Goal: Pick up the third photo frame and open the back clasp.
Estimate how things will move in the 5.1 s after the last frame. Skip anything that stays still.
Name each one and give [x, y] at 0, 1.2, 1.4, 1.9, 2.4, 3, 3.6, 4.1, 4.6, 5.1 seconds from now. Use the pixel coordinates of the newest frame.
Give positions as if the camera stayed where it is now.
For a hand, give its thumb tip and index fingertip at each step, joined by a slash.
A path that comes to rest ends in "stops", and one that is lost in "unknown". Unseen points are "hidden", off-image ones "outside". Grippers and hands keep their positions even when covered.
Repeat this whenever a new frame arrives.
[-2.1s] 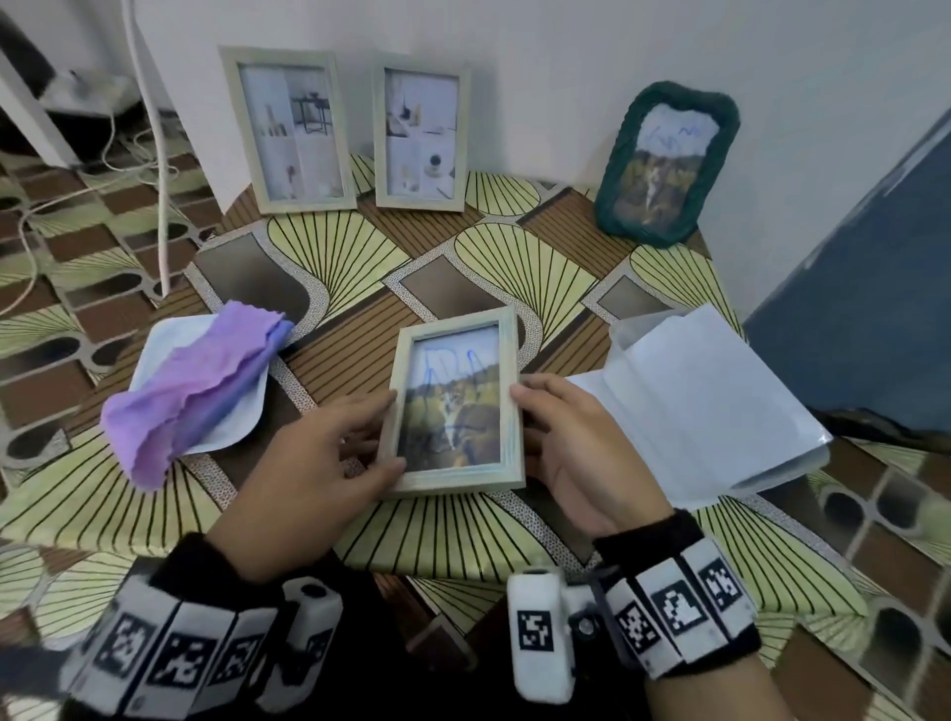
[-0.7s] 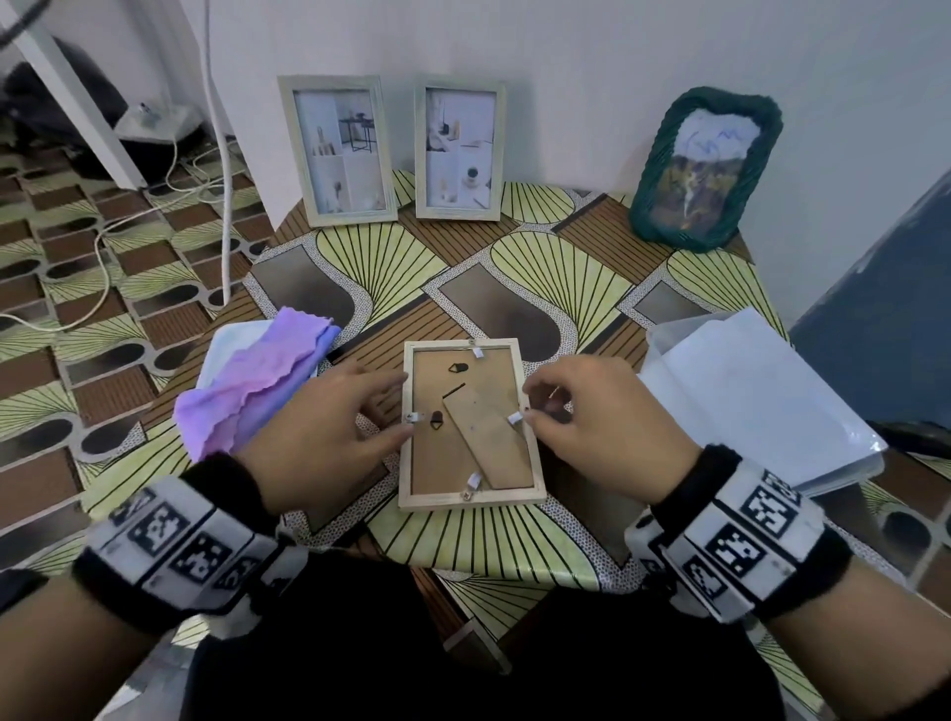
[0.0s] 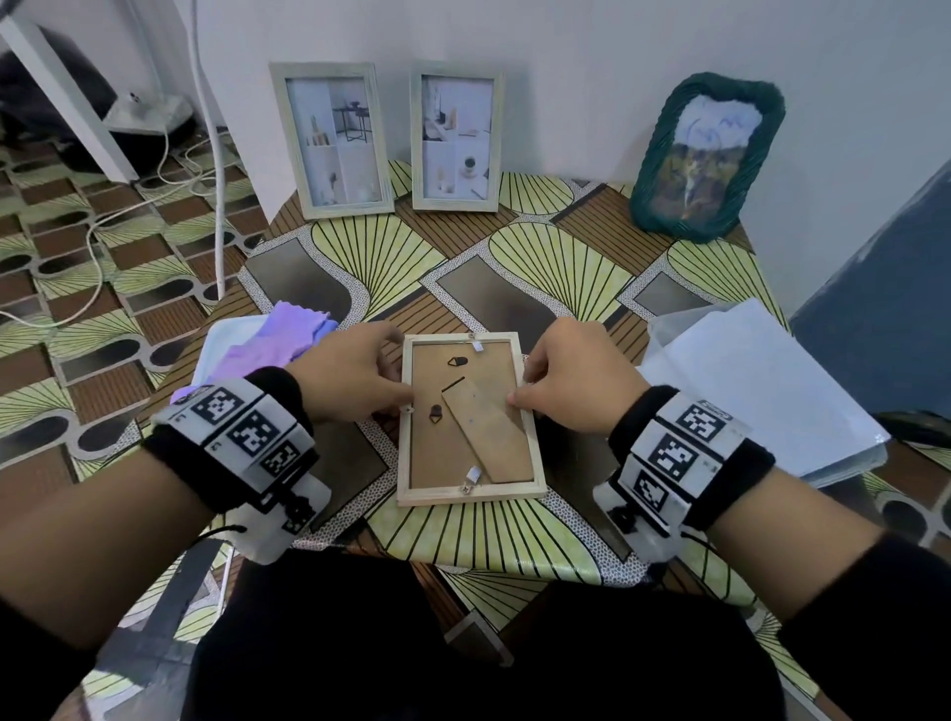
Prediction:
light wooden photo frame: [470, 418] [465, 417] [460, 423] [466, 423] [463, 425] [463, 426] [463, 418] [490, 419] stops
brown back panel: [470, 416] [465, 421] [459, 426] [465, 426] [463, 427] [462, 429] [462, 420] [491, 420] stops
left hand: [415, 395]/[410, 345] [399, 540]/[412, 479] [388, 492]/[397, 417] [397, 430]/[402, 373] [394, 406]/[385, 371] [396, 403]/[386, 379] [398, 401]/[382, 377] [451, 481]/[400, 477] [485, 439]/[515, 375] [490, 419]/[508, 386]
right hand: [509, 395]/[529, 394] [494, 380]/[481, 346] [522, 392]/[519, 378] [540, 402]/[544, 396] [521, 413]/[554, 416] [548, 425]/[551, 406] [542, 429]/[561, 430] [536, 379]/[530, 356] [551, 447]/[532, 387] [550, 447]/[532, 369]

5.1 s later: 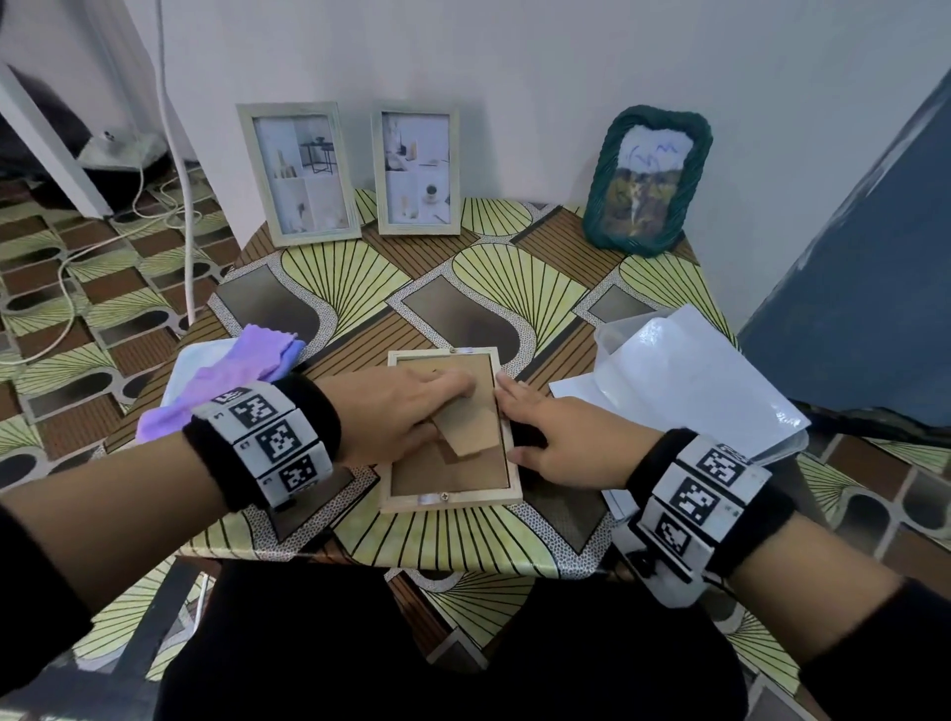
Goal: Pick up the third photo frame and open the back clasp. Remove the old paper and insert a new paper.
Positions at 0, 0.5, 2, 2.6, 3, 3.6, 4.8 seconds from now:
light wooden photo frame: [447, 428] [448, 426] [482, 440] stops
brown back panel: [449, 425] [443, 417] [349, 437] [375, 451] stops
left hand: [450, 426]/[467, 394] [441, 404]/[469, 381] [335, 441]/[400, 401] [458, 420]/[442, 375] [459, 432]/[446, 373] stops
right hand: [509, 450]/[491, 378] [509, 450]/[486, 378] [543, 457]/[538, 445] [497, 393]/[506, 375] [492, 393]/[508, 374] [495, 386]/[510, 373] [496, 383]/[508, 373]

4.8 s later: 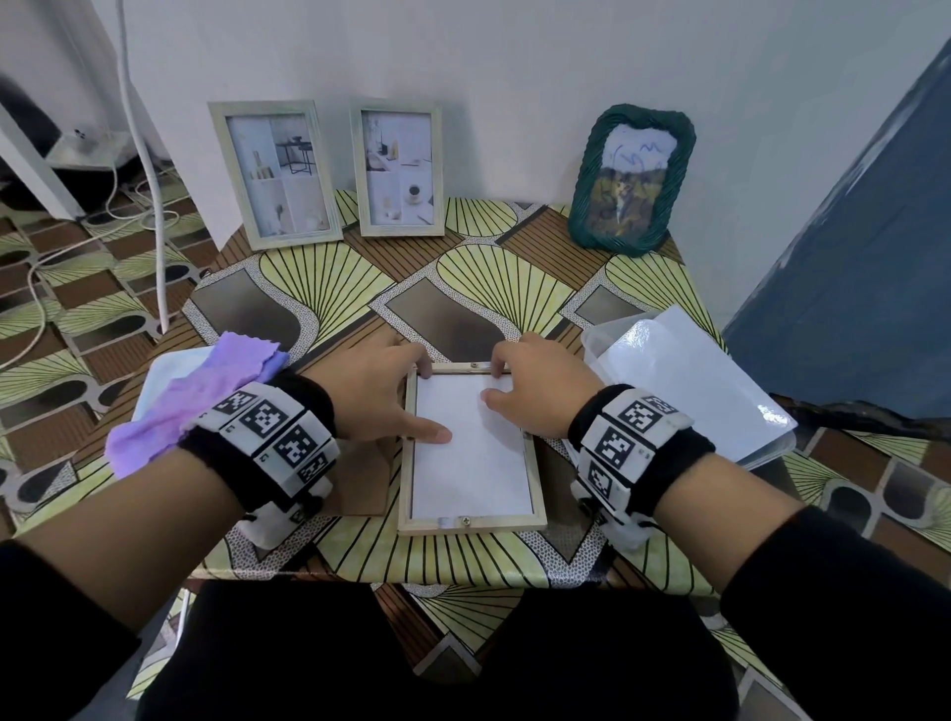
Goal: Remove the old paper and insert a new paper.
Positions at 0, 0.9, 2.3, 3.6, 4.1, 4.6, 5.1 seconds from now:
old landscape photo paper: [470, 447] [470, 447] [461, 405] [628, 457] [631, 458] [626, 476] [626, 476]
new collage print paper: [692, 379] [692, 379] [692, 379] [692, 379] [692, 379] [692, 379] [674, 404]
left hand: [450, 438]/[429, 379] [454, 440]/[422, 381] [437, 395]/[432, 348] [586, 425]/[561, 385] [578, 406]/[557, 385] [622, 381]/[592, 322] [612, 400]/[589, 332]
right hand: [483, 389]/[495, 378] [486, 387]/[498, 378] [500, 361]/[499, 322] [666, 429]/[650, 415] [653, 457]/[641, 432] [741, 351]/[739, 346] [708, 370]/[725, 369]

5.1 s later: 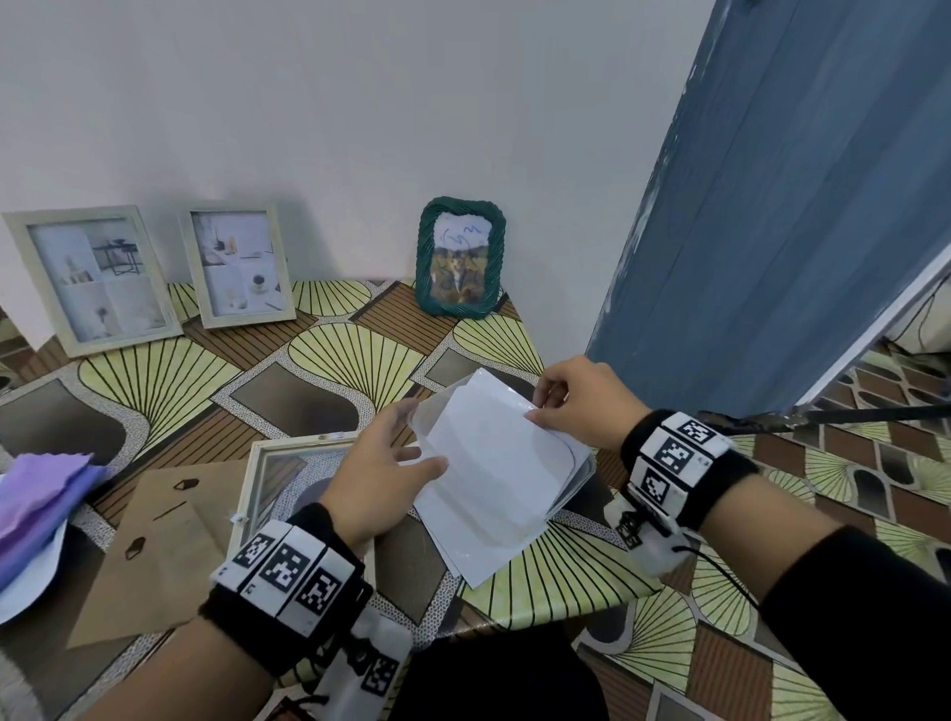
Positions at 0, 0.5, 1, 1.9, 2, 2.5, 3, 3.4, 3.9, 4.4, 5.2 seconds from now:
brown back panel: [163, 547] [163, 547] [163, 547] [163, 547] [163, 547] [163, 547] [163, 547] [163, 547] [108, 603] [41, 631] [282, 507]
new collage print paper: [502, 449] [509, 436] [502, 439] [342, 362] [312, 398] [228, 529] [185, 548] [157, 558] [96, 615] stops
left hand: [444, 456]/[420, 396] [444, 457]/[418, 398] [446, 454]/[419, 395] [261, 450]/[262, 388] [243, 486]/[240, 416] [232, 587]/[231, 490] [229, 587]/[230, 491] [225, 591]/[229, 498] [170, 698]/[190, 541] [80, 653]/[140, 571] [309, 532]/[350, 475]
right hand: [525, 414]/[538, 411] [547, 380]/[550, 386] [537, 374]/[535, 389] [440, 353]/[438, 354] [416, 388]/[414, 385] [357, 486]/[353, 450] [317, 511]/[348, 493] [292, 546]/[340, 495] [315, 541]/[327, 476] [316, 528]/[325, 491] [393, 477]/[338, 466]

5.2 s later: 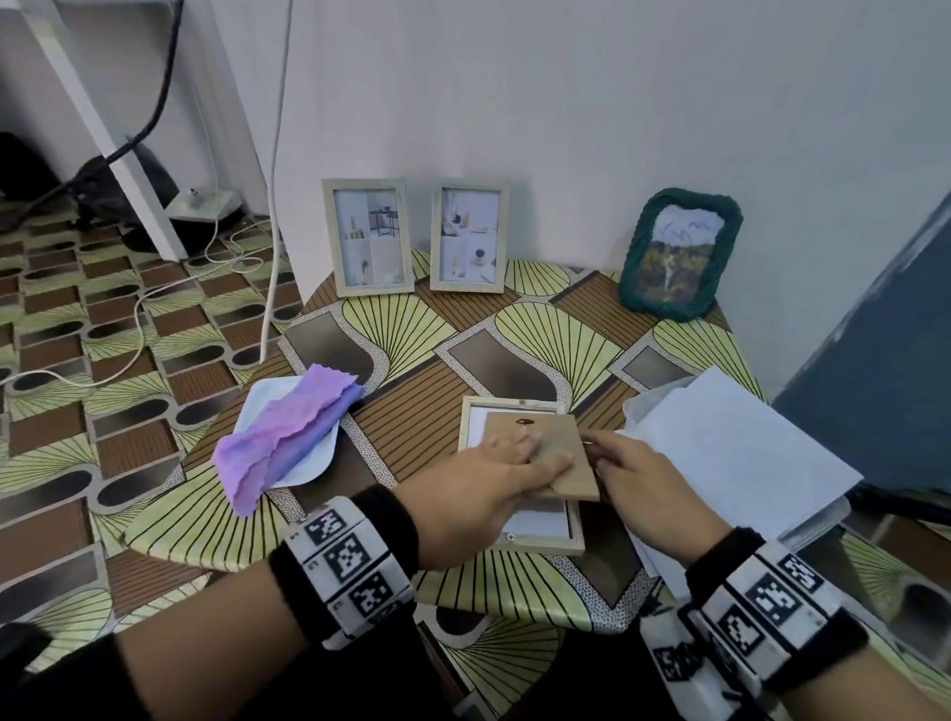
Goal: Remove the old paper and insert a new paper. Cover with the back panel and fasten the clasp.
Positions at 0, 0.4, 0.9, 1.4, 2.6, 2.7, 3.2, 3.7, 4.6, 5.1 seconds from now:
light wooden photo frame: [517, 476] [517, 476] [499, 470] [494, 469] [495, 468] [495, 469] [494, 469] [489, 469] [459, 483] [459, 482]
brown back panel: [535, 458] [526, 466] [500, 469] [495, 464] [493, 463] [492, 465] [492, 470] [485, 469] [456, 483] [457, 477]
left hand: [529, 487]/[569, 447] [531, 517]/[538, 456] [498, 505]/[520, 462] [448, 506]/[445, 438] [451, 498]/[459, 433] [451, 500]/[459, 436] [450, 508]/[460, 490] [436, 551]/[449, 538] [388, 512]/[391, 456] [387, 515]/[390, 482]
right hand: [602, 460]/[554, 436] [571, 463]/[555, 464] [560, 475]/[553, 471] [530, 475]/[545, 474] [533, 478]/[521, 455] [534, 479]/[521, 459] [537, 474]/[523, 463] [526, 440]/[518, 419] [551, 498]/[544, 492] [533, 492]/[536, 474]

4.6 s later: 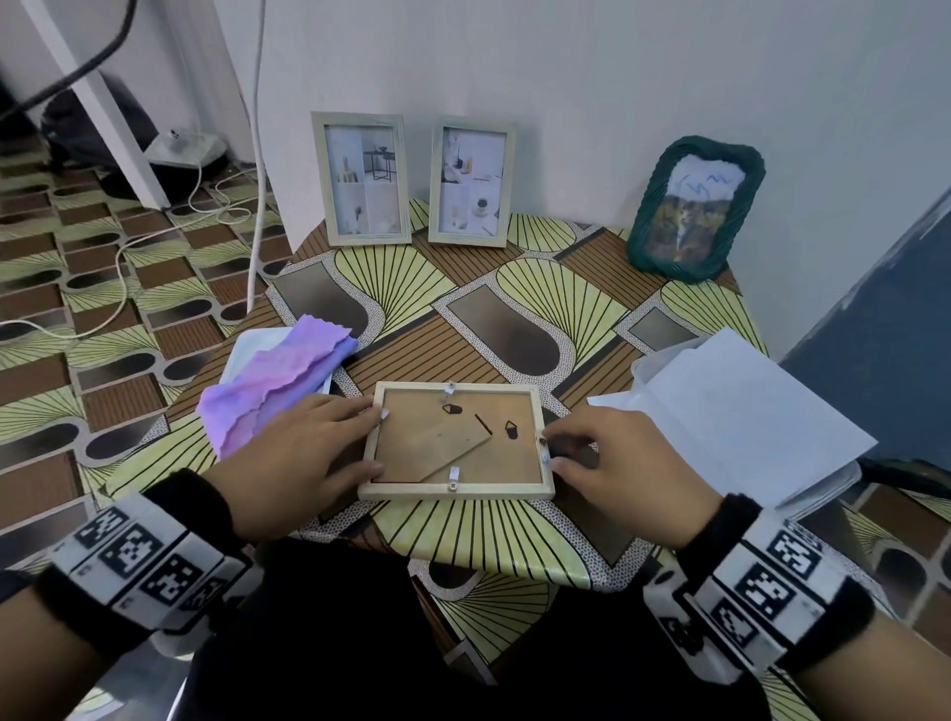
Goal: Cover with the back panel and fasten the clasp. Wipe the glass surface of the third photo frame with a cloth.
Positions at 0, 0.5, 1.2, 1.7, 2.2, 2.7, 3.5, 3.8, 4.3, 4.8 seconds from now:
light wooden photo frame: [458, 440] [457, 439] [457, 440] [455, 440] [459, 438] [487, 425] [472, 391] [468, 410] [465, 414] [463, 418]
brown back panel: [458, 437] [457, 438] [457, 437] [455, 438] [459, 436] [488, 417] hidden hidden hidden hidden
new collage print paper: hidden hidden hidden hidden hidden hidden [472, 390] [470, 407] [465, 411] [463, 415]
purple cloth: [276, 381] [276, 381] [276, 381] [276, 381] [276, 381] [276, 381] [276, 381] [276, 381] [296, 362] [316, 359]
left hand: [383, 467]/[386, 411] [382, 471]/[385, 438] [381, 469]/[387, 426] [379, 471]/[385, 429] [432, 518]/[450, 439] [409, 453]/[442, 421] [412, 398]/[430, 362] [411, 400]/[431, 388] [294, 411]/[298, 349] [283, 368]/[317, 339]
right hand: [552, 457]/[545, 451] [534, 451]/[537, 433] [538, 458]/[544, 434] [517, 454]/[540, 428] [512, 401]/[523, 401] [568, 346]/[551, 396] [534, 343]/[513, 342] [509, 358]/[493, 373] [492, 436]/[495, 391] [499, 434]/[503, 385]

